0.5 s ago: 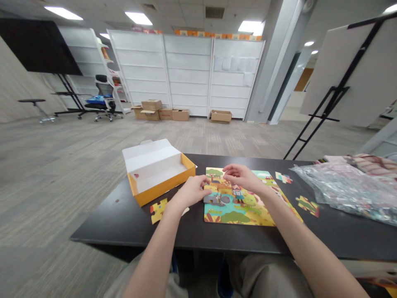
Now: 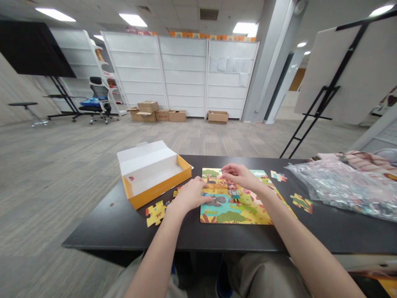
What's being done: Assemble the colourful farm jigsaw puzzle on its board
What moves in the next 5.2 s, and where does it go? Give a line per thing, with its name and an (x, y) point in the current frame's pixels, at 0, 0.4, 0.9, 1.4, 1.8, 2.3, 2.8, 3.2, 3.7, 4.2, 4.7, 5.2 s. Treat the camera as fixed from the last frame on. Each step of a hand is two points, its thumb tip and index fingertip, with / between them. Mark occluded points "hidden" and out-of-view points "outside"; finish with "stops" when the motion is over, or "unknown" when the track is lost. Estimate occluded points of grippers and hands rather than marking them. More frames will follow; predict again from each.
green and pale blue puzzle piece: (259, 174) (259, 174) (255, 178) (249, 176) (252, 173) (241, 178) (255, 171) (287, 174) (289, 177) (292, 179) (295, 183) (295, 183)
pale blue and pink puzzle piece: (279, 176) (279, 176) (279, 176) (279, 176) (279, 176) (279, 176) (279, 176) (279, 176) (275, 174) (276, 177) (267, 169) (229, 167)
left hand: (213, 199)/(210, 188) (213, 199)/(208, 188) (213, 188)/(210, 186) (214, 189)/(213, 186) stops
right hand: (221, 177)/(222, 174) (253, 160)/(253, 161) (250, 181)/(255, 180) (243, 181)/(244, 178) (251, 182)/(249, 170) (241, 186)/(239, 174) (251, 178)/(252, 169) (285, 177)/(287, 172) (275, 177)/(274, 171) (275, 181)/(275, 177) (270, 166)/(271, 169) (232, 168)/(234, 165)

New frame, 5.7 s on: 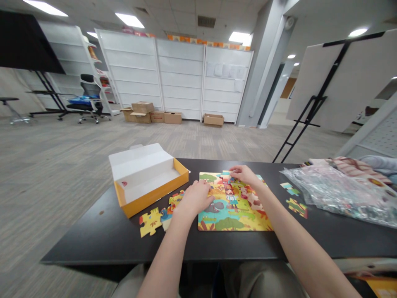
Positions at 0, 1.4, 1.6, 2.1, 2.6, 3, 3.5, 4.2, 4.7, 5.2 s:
yellow and orange puzzle piece: hidden (251, 188) (250, 188) (247, 187) (247, 196) (247, 196) (247, 196) hidden hidden hidden
yellow and dark blue puzzle piece: hidden (268, 202) (268, 202) (268, 202) (268, 202) (268, 194) (268, 187) (248, 192) (255, 195) (260, 193)
left hand: (212, 196)/(210, 193) (212, 196)/(210, 193) (212, 196)/(210, 194) (213, 197)/(210, 195) (213, 195)/(210, 193) (249, 216)/(244, 205) (258, 234)/(251, 211) (259, 234)/(249, 214) stops
right hand: (229, 175)/(229, 173) (254, 192)/(252, 183) (254, 197)/(249, 184) (247, 184)/(247, 179) (247, 187)/(246, 186) (256, 195)/(251, 184) (265, 191)/(264, 183) (250, 200)/(244, 189) (255, 193)/(248, 187) (260, 204)/(253, 196)

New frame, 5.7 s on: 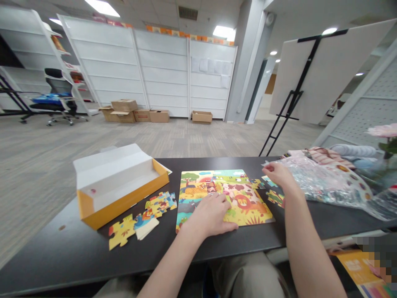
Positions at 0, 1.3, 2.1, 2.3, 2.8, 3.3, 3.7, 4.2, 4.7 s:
yellow and dark blue puzzle piece: (257, 184) (247, 179) (221, 180) (213, 184) (215, 187) (215, 189) (215, 190) hidden hidden
left hand: (237, 229)/(229, 211) (238, 229)/(230, 210) (195, 196)/(198, 192) (197, 198)/(198, 196) (201, 201)/(197, 198) (202, 202)/(197, 199) (202, 202)/(197, 198) (212, 208)/(212, 203) (214, 214)/(214, 207)
right hand: (262, 170)/(263, 172) (247, 184)/(245, 179) (221, 183)/(223, 179) (213, 189)/(216, 183) (214, 189)/(218, 183) (215, 193)/(218, 187) (216, 198)/(220, 193) (221, 176)/(225, 178) (237, 171)/(238, 173)

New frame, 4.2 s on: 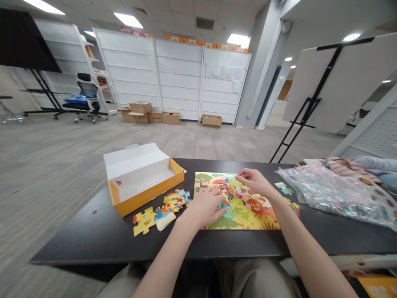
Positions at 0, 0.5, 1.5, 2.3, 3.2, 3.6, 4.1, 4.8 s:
yellow patterned puzzle piece: (178, 195) (178, 195) (189, 194) (222, 189) (223, 192) stops
left hand: (226, 210)/(224, 204) (227, 215)/(227, 208) (191, 203)/(194, 184) (218, 201)/(218, 197) (225, 205)/(218, 197) (228, 207)/(222, 193) (196, 199)/(197, 190) (187, 201)/(186, 186)
right hand: (234, 179)/(237, 181) (250, 176)/(250, 177) (233, 179)/(233, 181) (227, 184)/(229, 179) (226, 186)/(224, 179) (223, 191)/(221, 189) (225, 190)/(223, 189) (226, 188)/(225, 188)

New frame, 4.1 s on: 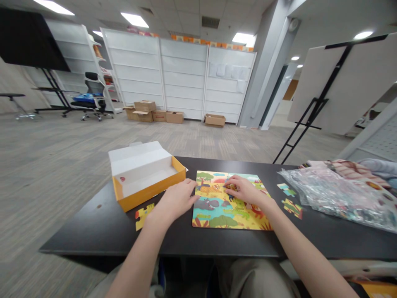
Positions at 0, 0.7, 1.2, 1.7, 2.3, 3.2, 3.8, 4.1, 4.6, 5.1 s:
blue and grey puzzle piece: (186, 195) (186, 194) (187, 195) (203, 180) (229, 182) (241, 183) (240, 196) (241, 196) (237, 178) (238, 178)
left hand: (197, 197)/(198, 188) (188, 198)/(187, 184) (189, 200)/(188, 184) (212, 181)/(208, 176) (221, 184)/(225, 186) (227, 206)/(220, 201) stops
right hand: (227, 190)/(224, 188) (228, 188)/(226, 187) (227, 187)/(226, 187) (222, 194)/(219, 186) (233, 179)/(230, 177) (245, 184)/(245, 181) (243, 197)/(242, 192) (243, 194)/(243, 189) (238, 175)/(241, 172) (235, 180)/(235, 176)

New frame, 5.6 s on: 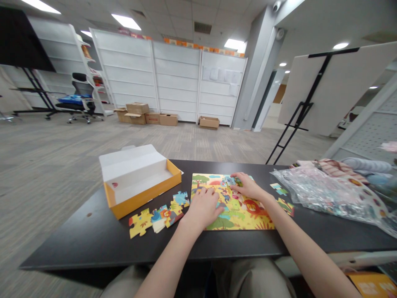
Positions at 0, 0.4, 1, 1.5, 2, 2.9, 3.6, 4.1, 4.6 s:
blue and grey puzzle piece: (234, 181) (235, 189) (234, 188) (235, 188) (235, 185) (241, 185) (242, 184) (242, 184) hidden
light blue and yellow puzzle piece: (181, 199) (181, 199) (181, 199) (181, 199) (181, 199) (181, 199) (182, 198) (184, 194) (207, 188)
left hand: (223, 207)/(217, 202) (223, 207)/(217, 202) (224, 207)/(218, 201) (223, 206)/(217, 201) (223, 207)/(217, 201) (224, 208)/(218, 202) (183, 205)/(181, 193) (185, 197)/(188, 179) (202, 185)/(202, 175)
right hand: (231, 186)/(230, 178) (233, 196)/(230, 187) (231, 192)/(228, 188) (232, 194)/(229, 188) (235, 191)/(232, 181) (237, 189)/(236, 184) (239, 187)/(236, 184) (239, 187)/(236, 184) (232, 183)/(229, 182)

